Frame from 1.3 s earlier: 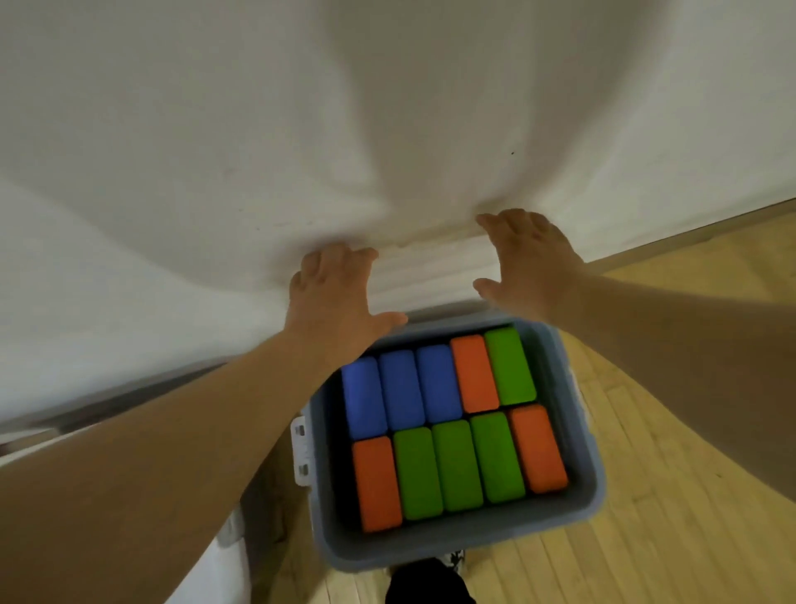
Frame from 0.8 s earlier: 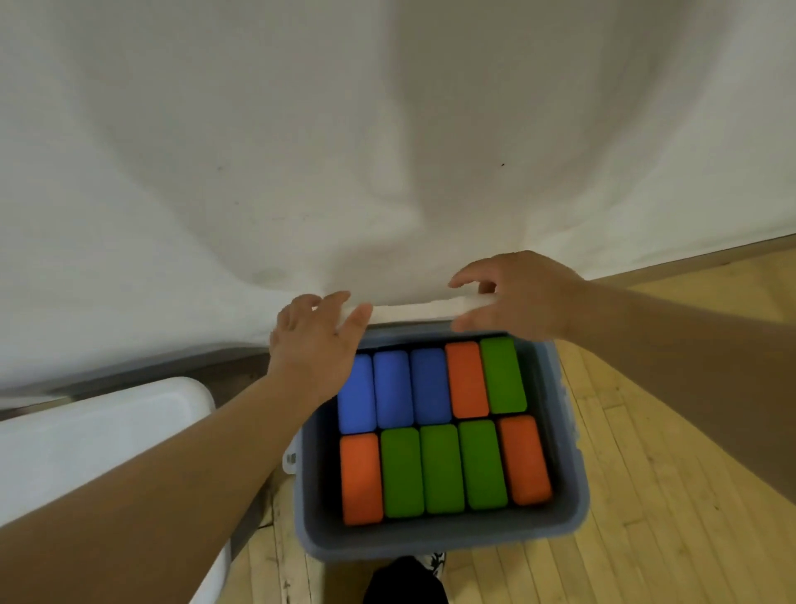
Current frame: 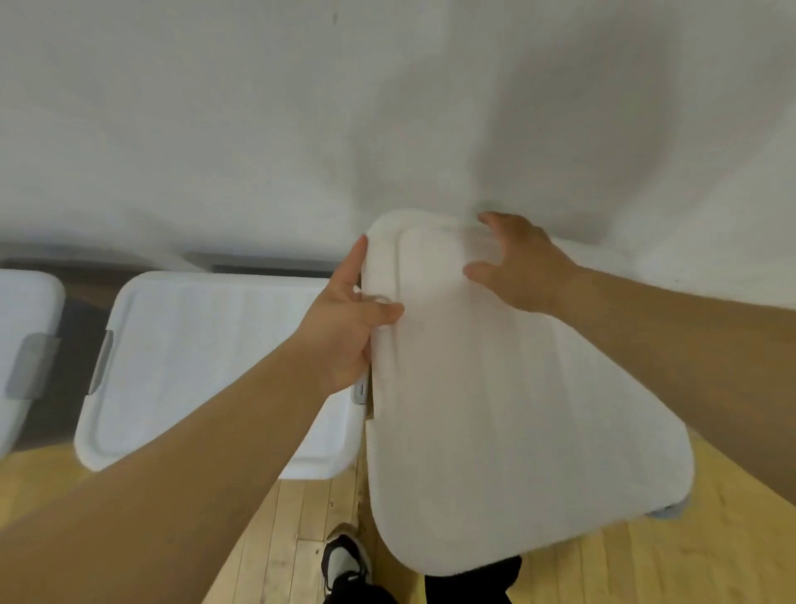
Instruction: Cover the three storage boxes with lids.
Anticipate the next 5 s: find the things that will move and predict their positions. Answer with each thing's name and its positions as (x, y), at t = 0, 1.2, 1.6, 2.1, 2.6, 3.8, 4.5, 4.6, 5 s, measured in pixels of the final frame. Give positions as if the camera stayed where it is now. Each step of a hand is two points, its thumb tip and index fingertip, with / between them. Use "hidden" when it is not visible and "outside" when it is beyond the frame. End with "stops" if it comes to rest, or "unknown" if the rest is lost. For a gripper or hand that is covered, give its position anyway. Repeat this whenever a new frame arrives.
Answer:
white plastic storage box lid: (516, 386) (540, 390) (543, 392) (548, 395) (553, 381) (534, 396) (529, 393) (530, 392) (552, 383)
left hand: (400, 316)/(376, 244) (431, 370)/(402, 351) (432, 382)/(410, 360) (428, 380)/(413, 356) (443, 369)/(400, 352) (420, 425)/(400, 371) (600, 411)/(621, 349) (607, 417)/(634, 354) (612, 398)/(631, 336)
right hand: (467, 268)/(485, 217) (478, 416)/(488, 346) (494, 390)/(502, 332) (524, 320)/(523, 293) (508, 357)/(510, 306) (488, 449)/(484, 377) (628, 403)/(674, 395) (631, 406)/(647, 417) (642, 394)/(652, 393)

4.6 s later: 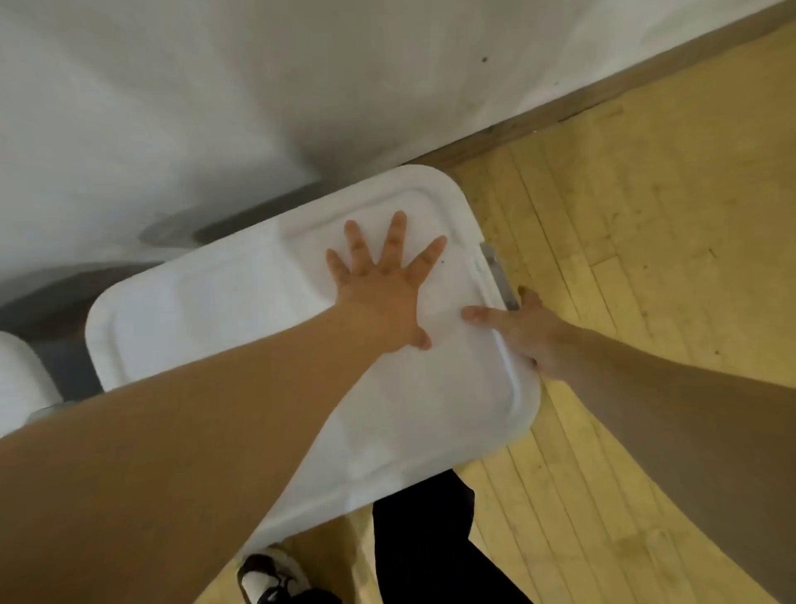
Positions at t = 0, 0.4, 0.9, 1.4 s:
white plastic storage box lid: (317, 355) (331, 333) (328, 334) (316, 354)
left hand: (434, 335)/(437, 228) (432, 305)/(426, 199) (416, 319)/(415, 219) (399, 339)/(406, 249)
right hand: (455, 308)/(509, 289) (470, 279)/(499, 260) (488, 288)/(509, 251) (491, 313)/(506, 275)

